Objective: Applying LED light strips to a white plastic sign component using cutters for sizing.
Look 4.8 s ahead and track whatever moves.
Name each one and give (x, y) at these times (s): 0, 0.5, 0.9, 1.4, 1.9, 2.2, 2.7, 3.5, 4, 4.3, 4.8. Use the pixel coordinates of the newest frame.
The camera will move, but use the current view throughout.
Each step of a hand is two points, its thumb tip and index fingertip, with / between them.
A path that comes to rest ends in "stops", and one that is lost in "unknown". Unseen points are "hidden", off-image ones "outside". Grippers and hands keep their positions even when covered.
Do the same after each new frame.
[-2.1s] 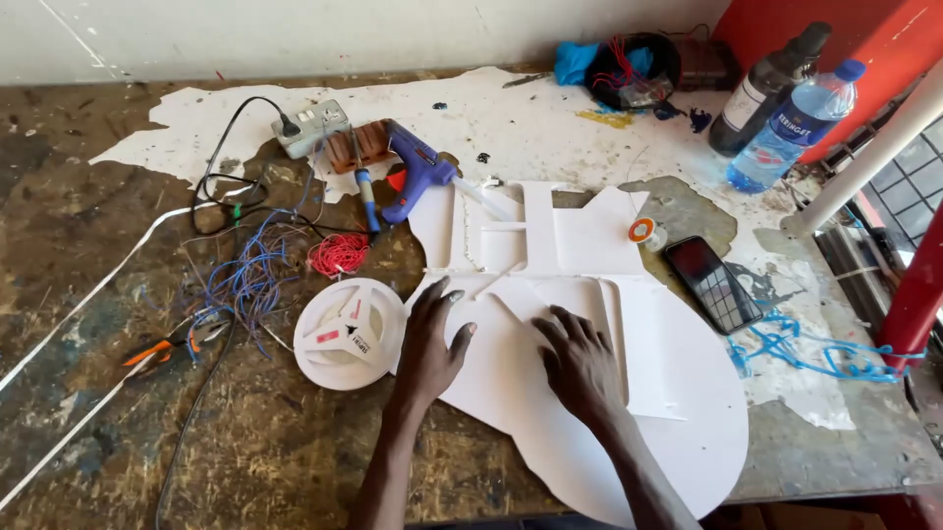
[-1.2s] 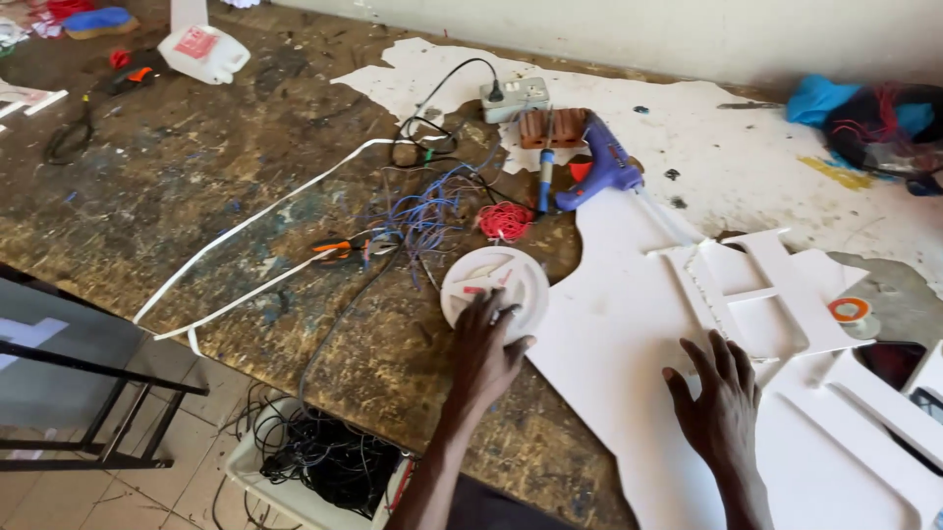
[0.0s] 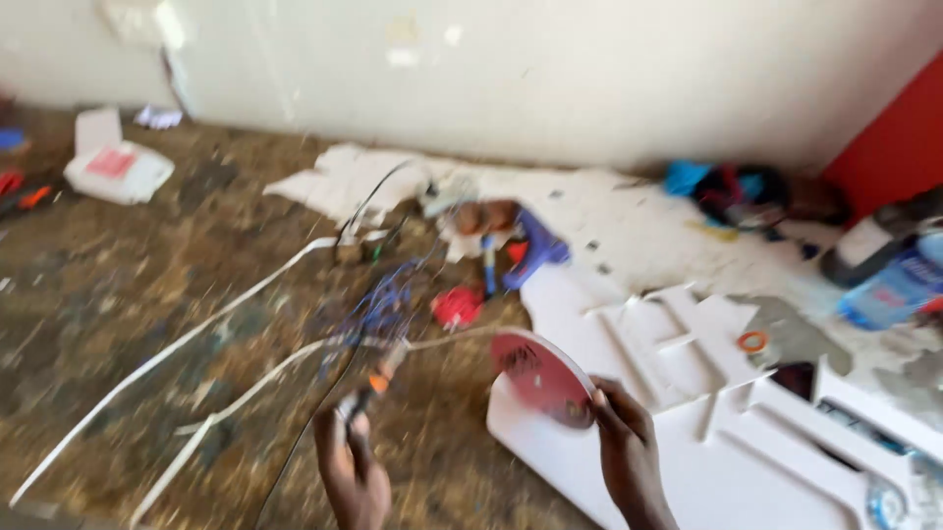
LED strip reel with pink label: (544, 378) (835, 379) (739, 401) (675, 470) (556, 378) (585, 379) (598, 384) (656, 405) (865, 438) stops
orange and black pliers: (374, 386) (614, 373) (660, 379) (696, 390) stops
left hand: (353, 419)/(361, 409) (567, 389)/(581, 370) (659, 411)/(662, 402) (684, 437)/(672, 406) (541, 346)/(519, 322) (595, 355)/(577, 333) (496, 330)/(524, 340) (491, 346)/(508, 343) (660, 423)/(682, 401) (679, 427)/(690, 415) (629, 306)/(641, 319)
right hand: (595, 392)/(578, 397) (886, 445)/(889, 414) (806, 432)/(791, 397) (727, 423)/(713, 410) (924, 400)/(905, 395) (764, 399)/(737, 379) (722, 401)/(683, 373) (704, 433)/(666, 427) (809, 416)/(782, 387) (804, 413)/(782, 399) (788, 392)/(766, 389)

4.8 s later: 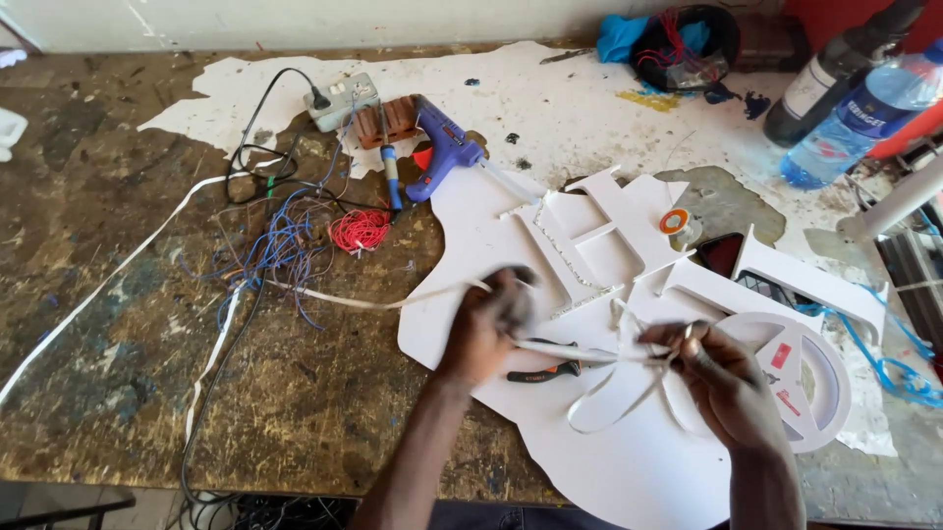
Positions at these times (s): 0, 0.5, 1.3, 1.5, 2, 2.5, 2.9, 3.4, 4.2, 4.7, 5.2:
orange and black pliers: (554, 362) (554, 362) (614, 380) (660, 384) (648, 365) stops
white plastic letter H: (594, 236) (594, 236) (562, 246) (543, 267) (551, 255) (492, 308) (517, 296) (534, 335) (525, 343) (512, 346) (493, 355)
large white shaped backing board: (586, 344) (586, 344) (575, 353) (563, 366) (566, 361) (563, 354) stops
left hand: (512, 275)/(534, 286) (363, 301)/(334, 329) (499, 322)/(509, 304) (469, 345)/(488, 328) (491, 329)/(502, 322) (431, 409)/(449, 386) (426, 336)/(437, 333) (451, 386)/(447, 377) (530, 359)/(522, 316) (488, 362)/(489, 340) (482, 325)/(485, 314)
right hand: (686, 346)/(665, 344) outside (627, 400)/(637, 375) (680, 390)/(692, 375) (591, 295)/(626, 280) (562, 364)/(577, 342) (575, 395)/(587, 379) (651, 436)/(650, 429) (633, 354)/(631, 353) (569, 314)/(568, 303) (530, 291)/(525, 294)

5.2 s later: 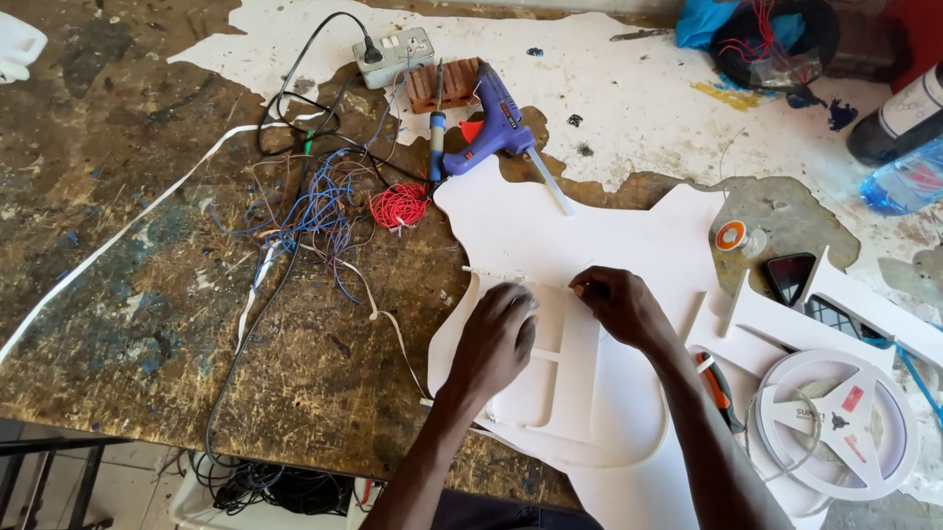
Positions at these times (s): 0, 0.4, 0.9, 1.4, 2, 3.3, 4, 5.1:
white plastic letter H: (541, 355) (539, 355) (539, 354) (539, 355) (538, 356) (546, 383) (567, 410) (555, 390)
left hand: (530, 321)/(535, 310) (545, 291)/(551, 287) (547, 291)/(552, 284) (546, 293)/(553, 295) (540, 295)/(554, 297) (577, 321)/(586, 315) (565, 315)/(565, 305) (522, 296)/(528, 297)
right hand: (585, 291)/(577, 292) (570, 279)/(561, 283) (571, 282)/(562, 285) (573, 286)/(564, 285) (600, 294)/(600, 288) (613, 305)/(607, 299) (597, 295)/(588, 289) (666, 297)/(656, 263)

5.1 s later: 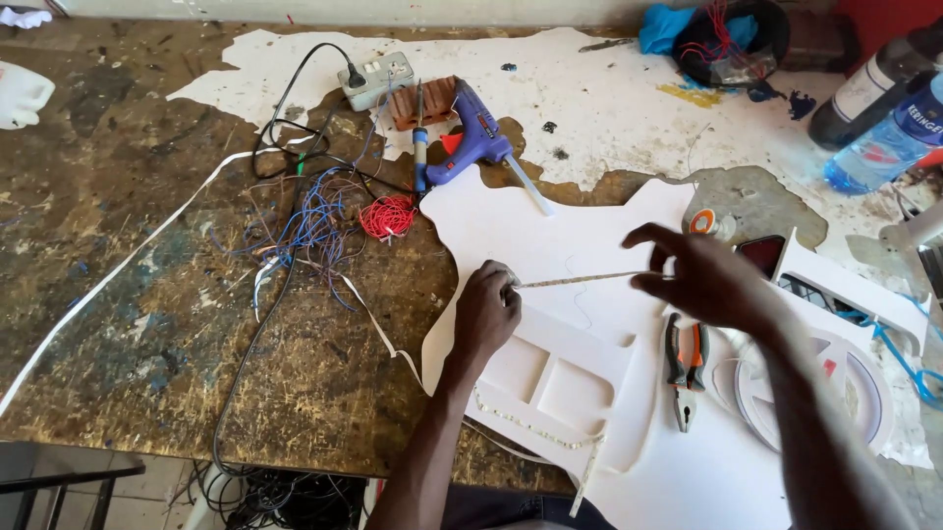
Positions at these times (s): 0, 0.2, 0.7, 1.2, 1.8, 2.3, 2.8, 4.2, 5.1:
left hand: (506, 292)/(513, 294) (498, 288)/(505, 287) (507, 287)/(505, 278) (491, 279)/(488, 258) (494, 283)/(492, 260) (494, 284)/(498, 256) (491, 288)/(494, 259) (491, 288)/(495, 278) (497, 286)/(497, 277)
right hand: (636, 282)/(626, 252) (705, 277)/(703, 280) (523, 295)/(520, 272) (523, 286)/(512, 280) (513, 295)/(507, 293) (514, 292)/(507, 285) (512, 297)/(508, 297) (512, 300)/(499, 297) (508, 305)/(498, 303)

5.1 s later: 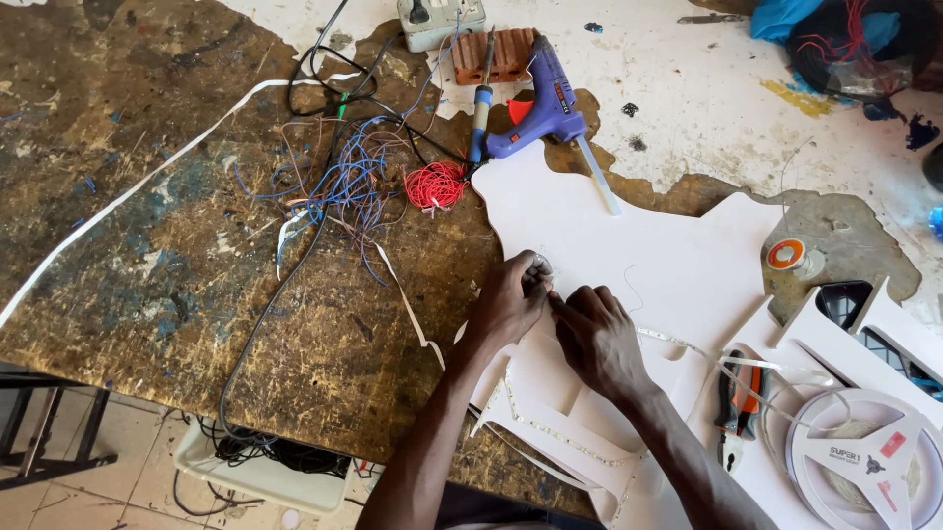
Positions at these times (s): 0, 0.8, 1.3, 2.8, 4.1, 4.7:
left hand: (547, 285)/(549, 275) (553, 291)/(551, 279) (543, 303)/(545, 288) (541, 299)/(546, 307) (552, 335)/(551, 339) (552, 331)/(552, 329)
right hand: (561, 312)/(549, 307) (564, 334)/(553, 311) (565, 349)/(548, 324) (561, 360)/(552, 331) (582, 351)/(580, 334) (588, 351)/(588, 348)

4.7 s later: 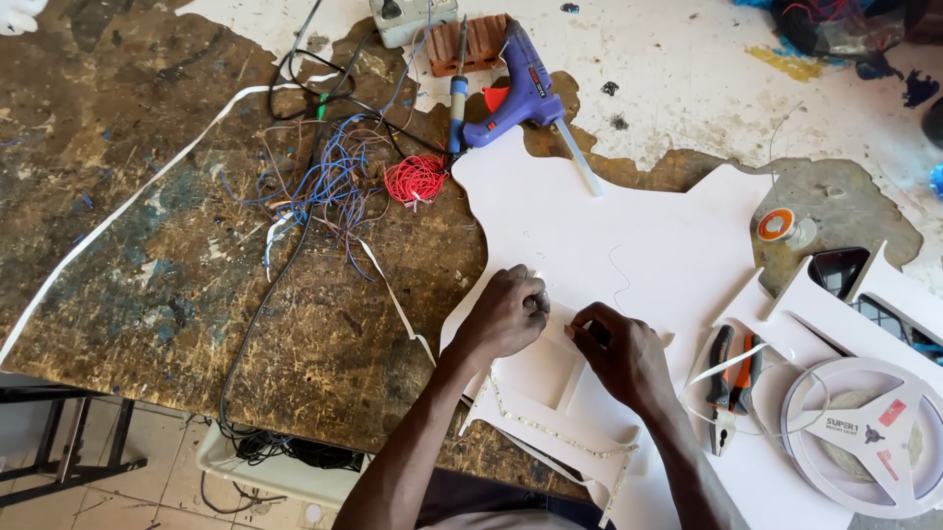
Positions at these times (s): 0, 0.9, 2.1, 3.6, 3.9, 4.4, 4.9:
white plastic letter H: (570, 383) (567, 381) (569, 387) (538, 377) (539, 376) (540, 376) (537, 385)
left hand: (539, 316)/(539, 315) (535, 317)/(536, 296) (571, 357)/(598, 347) (533, 348)/(541, 332) (535, 347)/(538, 327) (532, 346)/(540, 330) (608, 391)/(596, 329)
right hand: (576, 335)/(576, 331) (609, 342)/(610, 326) (611, 340)/(612, 322) (608, 337)/(609, 316) (616, 336)/(613, 310) (618, 338)/(618, 316) (614, 332)/(616, 322)

